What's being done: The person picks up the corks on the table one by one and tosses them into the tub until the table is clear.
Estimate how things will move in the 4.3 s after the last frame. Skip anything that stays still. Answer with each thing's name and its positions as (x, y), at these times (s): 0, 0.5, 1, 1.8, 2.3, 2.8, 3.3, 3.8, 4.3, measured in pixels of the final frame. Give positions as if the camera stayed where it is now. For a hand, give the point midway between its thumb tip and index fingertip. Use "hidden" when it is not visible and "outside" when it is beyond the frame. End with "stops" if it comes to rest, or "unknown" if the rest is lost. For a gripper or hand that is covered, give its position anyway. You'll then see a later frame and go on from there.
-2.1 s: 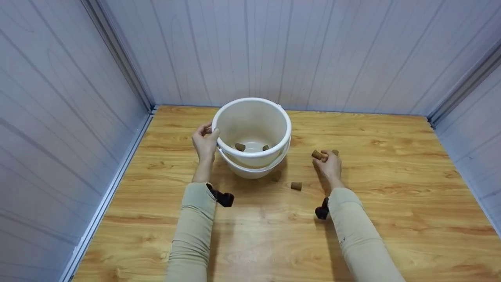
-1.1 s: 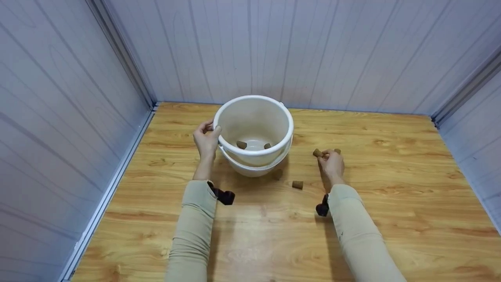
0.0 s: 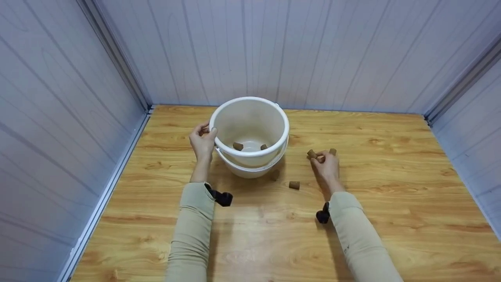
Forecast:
brown cork: (312, 154) (311, 151) (311, 150) (304, 142) (297, 136) (283, 128) (272, 124) hidden hidden
right hand: (311, 156) (311, 154) (311, 153) (303, 145) (296, 137) (283, 130) (272, 126) (268, 123) (273, 122)

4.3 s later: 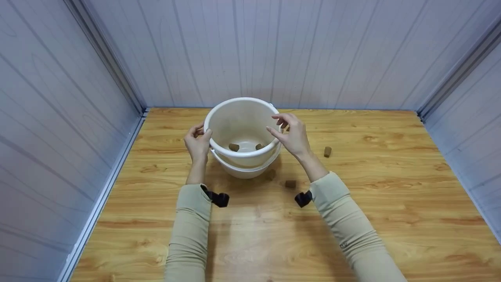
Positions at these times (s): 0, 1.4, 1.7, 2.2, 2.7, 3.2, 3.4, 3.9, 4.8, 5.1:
right hand: (268, 121) (303, 118) (308, 123) (318, 130) (325, 140) (327, 147) (327, 148) stops

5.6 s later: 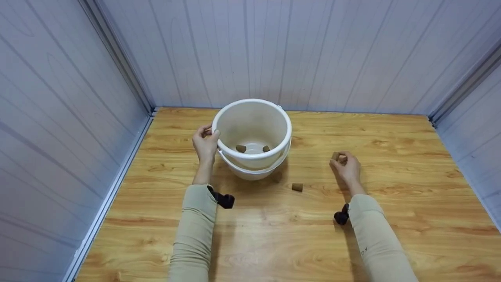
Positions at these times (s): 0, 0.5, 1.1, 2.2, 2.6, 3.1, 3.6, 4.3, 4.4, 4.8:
brown cork: (335, 157) (329, 156) (321, 152) (309, 141) (301, 137) (287, 133) (276, 129) hidden hidden hidden
right hand: (332, 155) (328, 154) (319, 151) (307, 140) (299, 136) (284, 133) (274, 130) (268, 127) (269, 127) (274, 128)

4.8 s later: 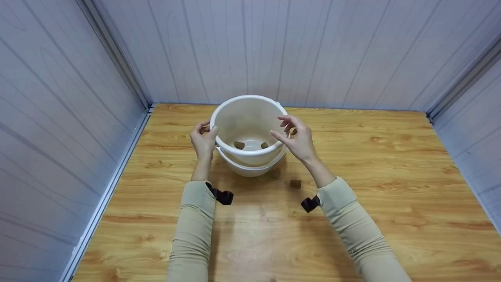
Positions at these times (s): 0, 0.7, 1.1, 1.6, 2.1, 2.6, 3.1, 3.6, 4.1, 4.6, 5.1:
right hand: (272, 124) (284, 138) (288, 148) (291, 160) (294, 168) (296, 175) (296, 179) stops

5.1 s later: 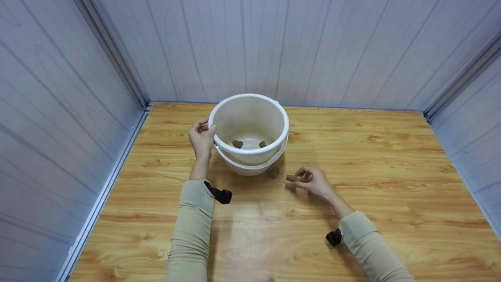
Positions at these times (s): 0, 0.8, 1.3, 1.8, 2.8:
brown cork: (292, 178) (285, 175) (281, 171) (278, 161) (266, 134)
right hand: (292, 178) (285, 176) (282, 172) (278, 162) (267, 135)

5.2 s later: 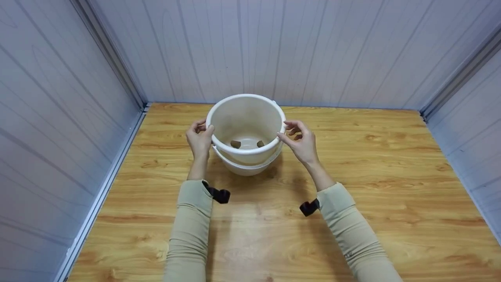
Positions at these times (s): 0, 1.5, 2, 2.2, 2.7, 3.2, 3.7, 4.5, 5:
brown cork: (272, 173) (272, 173) (272, 173) (272, 173) (272, 173) (273, 172) (273, 172) (278, 170) (282, 169)
right hand: (280, 127) (284, 154) (278, 162) (275, 166) (271, 169) (269, 171) (271, 173) (277, 169) (282, 167)

